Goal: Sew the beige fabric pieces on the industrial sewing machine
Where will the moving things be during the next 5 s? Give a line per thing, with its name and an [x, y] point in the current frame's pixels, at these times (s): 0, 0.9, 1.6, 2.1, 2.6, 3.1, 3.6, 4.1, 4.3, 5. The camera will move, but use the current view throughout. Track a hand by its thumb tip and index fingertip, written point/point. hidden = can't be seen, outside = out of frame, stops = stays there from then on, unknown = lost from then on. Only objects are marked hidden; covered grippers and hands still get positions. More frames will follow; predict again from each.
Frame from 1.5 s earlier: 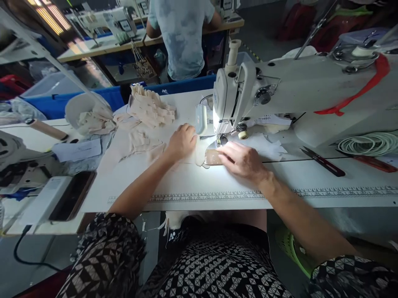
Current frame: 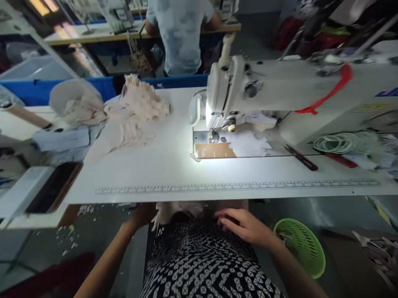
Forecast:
sheer beige fabric piece: hidden hidden [127, 134] [130, 137] [145, 144] [184, 150] [189, 150] stops
white mesh strip: hidden [251, 133] [188, 141] [195, 143] [203, 145] [211, 147] [210, 148] [211, 147] [213, 145] [217, 141]
right hand: [222, 214]/[215, 215] [253, 136]/[251, 138] [253, 138]/[253, 139] [256, 137]/[253, 134] unknown

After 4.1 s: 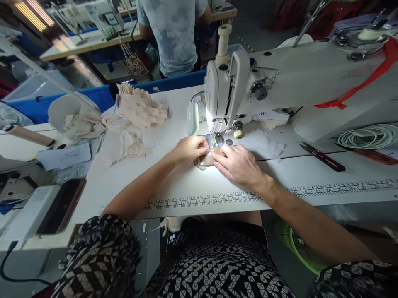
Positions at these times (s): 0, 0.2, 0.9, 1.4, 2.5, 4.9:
sheer beige fabric piece: [190, 161] [192, 161] [191, 160] [194, 160] [182, 156] [156, 166]
white mesh strip: [215, 151] [217, 151] [220, 146] [221, 145] [209, 145] [205, 164]
left hand: [207, 150]/[204, 152] [208, 155]/[212, 155] [211, 157]/[214, 153] [212, 155]/[216, 151] [194, 142]/[196, 145] unknown
right hand: [215, 161]/[214, 157] [215, 161]/[216, 159] [227, 149]/[222, 148] [226, 148]/[223, 149] unknown

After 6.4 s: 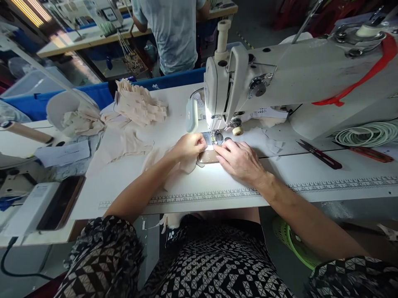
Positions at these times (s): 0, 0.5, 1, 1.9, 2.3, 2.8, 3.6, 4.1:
sheer beige fabric piece: [157, 164] [157, 164] [157, 164] [157, 164] [157, 164] [166, 167] [169, 223] hidden
sheer beige fabric piece: [185, 164] [187, 161] [186, 161] [185, 156] [184, 154] [188, 154] [190, 212] hidden
white mesh strip: [213, 148] [215, 146] [217, 144] [221, 141] [221, 140] [207, 151] [206, 220] hidden
left hand: [204, 146]/[203, 148] [206, 152]/[212, 151] [208, 156]/[211, 154] [212, 152]/[214, 152] [211, 151]/[212, 151] [185, 137]/[185, 134] [158, 220]/[152, 223] unknown
right hand: [218, 155]/[214, 149] [215, 156]/[215, 153] [223, 147]/[218, 147] [227, 130]/[226, 142] [227, 132]/[225, 142] [208, 162]/[203, 152] [215, 208]/[214, 215] [240, 214]/[234, 213]

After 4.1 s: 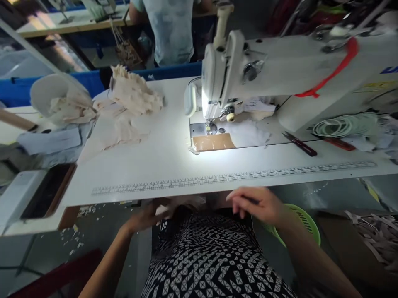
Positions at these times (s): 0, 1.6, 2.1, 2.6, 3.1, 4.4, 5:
sheer beige fabric piece: hidden [122, 132] [124, 138] [137, 139] [182, 145] [189, 143] [187, 140]
white mesh strip: hidden [187, 137] [197, 139] [209, 141] [207, 139] [211, 138] [213, 134]

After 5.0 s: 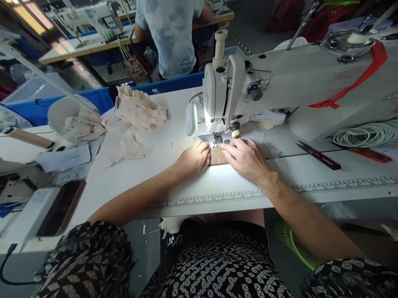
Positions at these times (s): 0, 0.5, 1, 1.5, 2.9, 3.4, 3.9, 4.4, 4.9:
sheer beige fabric piece: [190, 160] [191, 158] [190, 157] hidden [144, 183] [146, 178] stops
sheer beige fabric piece: hidden hidden hidden hidden [120, 150] [130, 154] [149, 158] [172, 162] [190, 172]
white mesh strip: [218, 146] [219, 143] [220, 143] [211, 144] hidden [211, 159] [208, 160] [206, 155] [213, 151]
right hand: [225, 149]/[220, 150] [227, 141]/[223, 147] [227, 135]/[226, 145] [225, 143]/[221, 145] unknown

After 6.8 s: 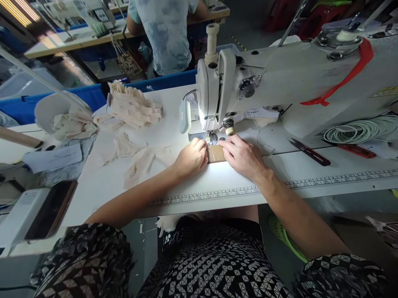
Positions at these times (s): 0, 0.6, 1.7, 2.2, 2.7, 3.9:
sheer beige fabric piece: [142, 166] [142, 166] [151, 179] [165, 221] [175, 220] hidden
sheer beige fabric piece: [180, 157] [176, 156] [178, 179] [183, 213] [194, 216] hidden
white mesh strip: [215, 143] [216, 141] [194, 180] [204, 218] hidden hidden
left hand: [207, 152]/[206, 152] [207, 153]/[208, 152] [167, 162]/[164, 164] unknown
right hand: [226, 147]/[219, 147] [223, 132]/[224, 143] [182, 212]/[179, 196] [212, 205]/[210, 212] [228, 222]/[221, 222] [253, 143]/[245, 145]

